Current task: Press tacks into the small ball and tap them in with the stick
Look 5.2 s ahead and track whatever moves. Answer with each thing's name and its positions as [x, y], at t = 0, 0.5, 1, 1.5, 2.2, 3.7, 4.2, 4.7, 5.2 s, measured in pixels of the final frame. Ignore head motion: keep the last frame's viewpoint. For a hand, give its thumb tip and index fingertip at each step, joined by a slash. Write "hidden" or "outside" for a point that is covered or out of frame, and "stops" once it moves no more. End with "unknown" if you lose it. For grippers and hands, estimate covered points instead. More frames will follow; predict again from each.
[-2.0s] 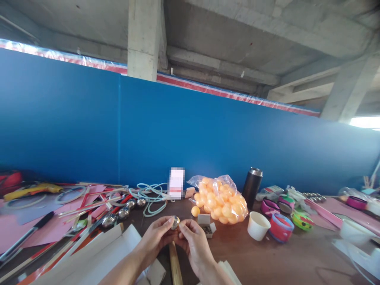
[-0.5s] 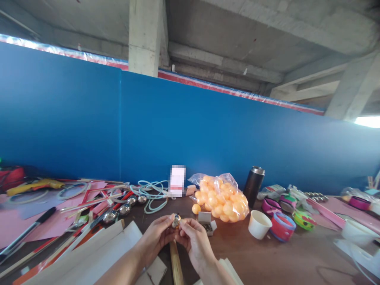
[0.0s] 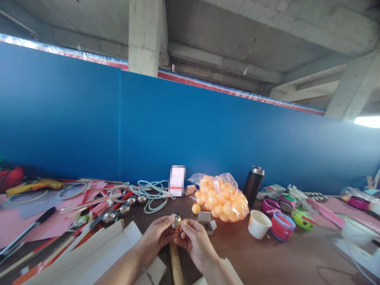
small ball studded with metal tacks: [176, 221] [176, 221] [176, 221] [176, 221] [176, 221] [175, 220] [159, 206] [153, 204] [155, 205]
small hammer with wooden handle: [175, 259] [175, 259] [175, 259] [175, 259] [175, 259] [175, 259] [175, 239] [174, 224] [178, 221]
left hand: [173, 216]/[179, 222] [175, 217]/[179, 222] [173, 217]/[179, 220] [174, 217]/[179, 221] [174, 217]/[179, 222] [172, 216]/[177, 217] [159, 207]/[158, 204] [154, 204]/[153, 203] [153, 205]/[154, 203]
right hand: [184, 221]/[183, 228] [183, 222]/[181, 226] [185, 221]/[183, 223] [183, 222]/[182, 225] [183, 222]/[183, 226] [185, 219]/[186, 227] [180, 256]/[180, 253] [176, 244]/[178, 240] [179, 243]/[179, 240]

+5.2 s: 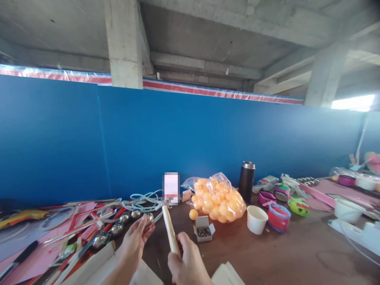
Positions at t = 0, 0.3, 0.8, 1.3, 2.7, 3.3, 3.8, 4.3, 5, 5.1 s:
small ball studded with metal tacks: [149, 219] [149, 218] [150, 221] [149, 221] [149, 219] [161, 221] [175, 228] [164, 228] [169, 226] [169, 226]
small hammer with wooden handle: [171, 234] [171, 233] [168, 237] [167, 238] [171, 233] [184, 219] [201, 227] [194, 241] stops
left hand: [147, 219]/[147, 217] [147, 219]/[147, 217] [148, 219]/[148, 218] [148, 219]/[149, 220] [147, 218]/[148, 219] [160, 221]/[160, 218] [174, 226]/[174, 227] [162, 228]/[162, 226] [167, 226]/[168, 225] [167, 226]/[168, 225]
right hand: [175, 257]/[175, 254] [176, 259]/[176, 254] [179, 261]/[178, 255] [177, 259]/[176, 257] [177, 255]/[176, 254] [188, 239]/[189, 238] [199, 247]/[202, 247] [203, 267]/[204, 262] [209, 278]/[209, 269] [208, 279]/[209, 269]

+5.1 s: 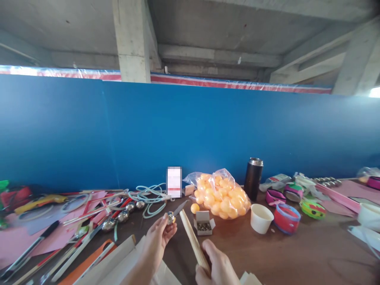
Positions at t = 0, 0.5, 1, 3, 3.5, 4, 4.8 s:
small hammer with wooden handle: [192, 236] [192, 236] [192, 233] [178, 261] stops
right hand: [205, 270]/[206, 261] [205, 268]/[207, 261] [204, 262]/[205, 258] unknown

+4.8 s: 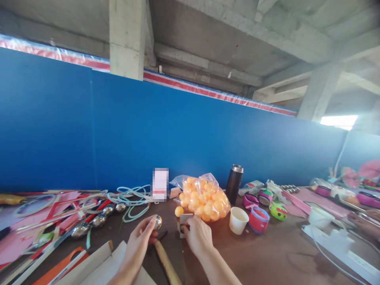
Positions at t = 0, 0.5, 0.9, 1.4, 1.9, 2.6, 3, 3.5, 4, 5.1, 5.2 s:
small ball studded with metal tacks: [157, 222] [158, 223] [159, 222] [158, 222] [164, 224] [168, 227] [168, 229] stops
small metal tack: hidden hidden hidden [177, 222] [175, 227] [171, 230] hidden hidden hidden hidden hidden
left hand: [155, 221]/[156, 217] [157, 219]/[158, 217] [157, 220]/[157, 217] [157, 220]/[159, 215] [162, 222]/[166, 221] [165, 224]/[172, 227] [165, 224]/[172, 229] [165, 225]/[170, 233] [165, 225]/[171, 232] [167, 226]/[175, 230] [167, 226]/[175, 231]
right hand: [186, 226]/[186, 229] [187, 226]/[187, 228] [188, 222]/[188, 227] [178, 225]/[178, 231] [177, 226]/[179, 228] [173, 231]/[175, 233] stops

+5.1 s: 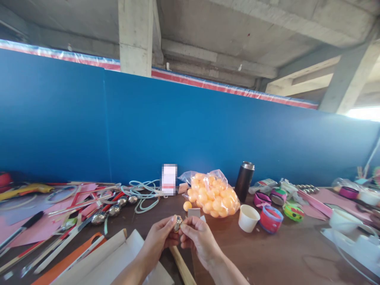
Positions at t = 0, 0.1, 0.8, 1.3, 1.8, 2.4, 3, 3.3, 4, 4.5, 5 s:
small ball studded with metal tacks: [178, 223] [177, 223] [177, 223] [161, 212] stops
small hammer with wooden handle: [180, 263] [180, 263] [180, 263] [180, 263] [176, 224] [182, 220] [183, 223] [181, 224] [181, 226] [180, 229] [184, 223]
left hand: [176, 219]/[183, 223] [176, 219]/[183, 224] [175, 218]/[182, 219] [160, 209]/[159, 208] [154, 207]/[154, 208] [156, 208]/[156, 208] stops
right hand: [183, 224]/[183, 228] [182, 224]/[183, 228] [183, 220]/[184, 224] [191, 272]/[188, 270] [187, 248]/[187, 242] [189, 247]/[188, 241] [190, 247]/[188, 241] [190, 250]/[188, 244] stops

